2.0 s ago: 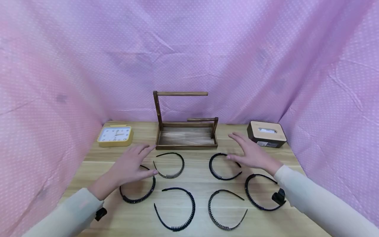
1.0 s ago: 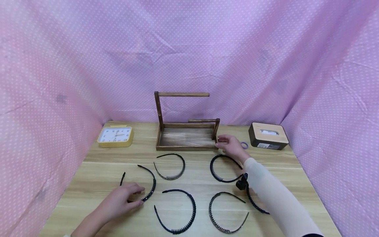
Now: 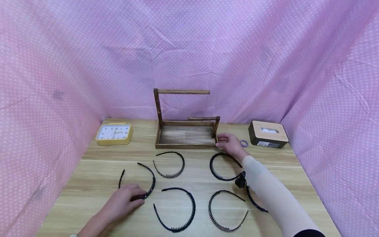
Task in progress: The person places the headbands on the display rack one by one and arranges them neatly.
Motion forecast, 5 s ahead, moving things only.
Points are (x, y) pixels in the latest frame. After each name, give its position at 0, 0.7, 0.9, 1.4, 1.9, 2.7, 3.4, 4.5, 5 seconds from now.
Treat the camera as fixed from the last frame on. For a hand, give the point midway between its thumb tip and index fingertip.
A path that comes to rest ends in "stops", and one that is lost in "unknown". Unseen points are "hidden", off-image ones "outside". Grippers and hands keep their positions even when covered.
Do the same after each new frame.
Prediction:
black headband with rhinestones: (150, 192) (141, 174) (136, 163) (144, 149) (165, 135) (187, 122) (209, 124) (213, 123) (213, 123)
left hand: (143, 200) (136, 183) (130, 175) (140, 157) (163, 139) (186, 122) (210, 123) (210, 126) (188, 134)

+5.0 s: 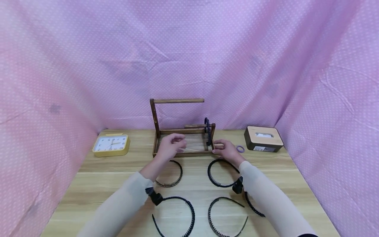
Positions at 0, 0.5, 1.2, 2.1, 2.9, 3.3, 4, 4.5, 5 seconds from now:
brown and beige toothed headband: (179, 179) (179, 179) (179, 179) (179, 182) (173, 165) (169, 155) (179, 129) (194, 127) (202, 130)
left hand: (184, 140) (167, 167) (169, 183) (170, 190) (167, 176) (165, 161) (176, 135) (193, 131) (201, 133)

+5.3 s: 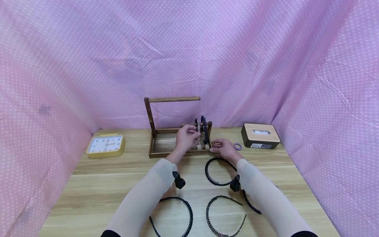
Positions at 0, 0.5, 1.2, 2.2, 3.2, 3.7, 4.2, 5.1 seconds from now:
dark navy toothed headband: (190, 226) (190, 226) (190, 226) (190, 226) (189, 226) (190, 224) (189, 212) (176, 162)
left hand: (197, 131) (198, 131) (185, 139) (179, 225) outside outside (179, 229) (172, 180)

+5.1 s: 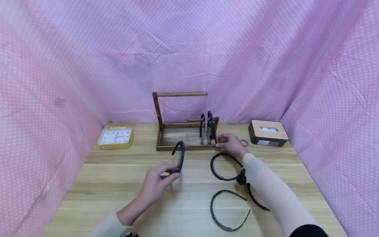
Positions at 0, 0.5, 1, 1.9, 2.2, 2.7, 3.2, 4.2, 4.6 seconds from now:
dark navy toothed headband: (182, 156) (183, 128) (193, 122) (197, 125) stops
left hand: (178, 173) (180, 141) (192, 129) (197, 128) (197, 128) (181, 127) (155, 136) (156, 142) (156, 142)
right hand: (215, 143) (215, 143) (216, 142) (215, 142) (215, 142) (216, 143) (215, 142) (219, 142) (242, 161)

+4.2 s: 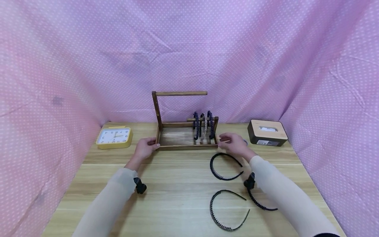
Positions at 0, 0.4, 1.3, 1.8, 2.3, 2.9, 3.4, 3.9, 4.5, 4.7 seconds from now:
black toothed headband: (250, 194) (250, 194) (250, 194) (249, 194) (249, 192) (251, 186) (260, 168) (261, 151) (259, 135) (257, 123)
right hand: (219, 142) (241, 161) (259, 203) (257, 206) (256, 207) (258, 202) (265, 181) (265, 161) (258, 151) (256, 138)

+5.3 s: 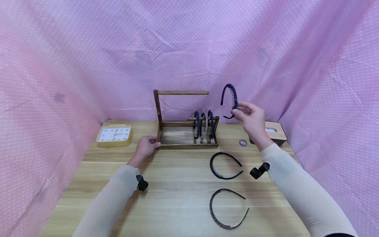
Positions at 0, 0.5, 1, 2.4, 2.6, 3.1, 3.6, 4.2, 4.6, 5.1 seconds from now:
black toothed headband: (235, 96) (212, 91) (189, 94) (162, 99) stops
right hand: (234, 107) (211, 100) (187, 102) (160, 107) (160, 107) (165, 105) (191, 119) (219, 163) (217, 172) (214, 176)

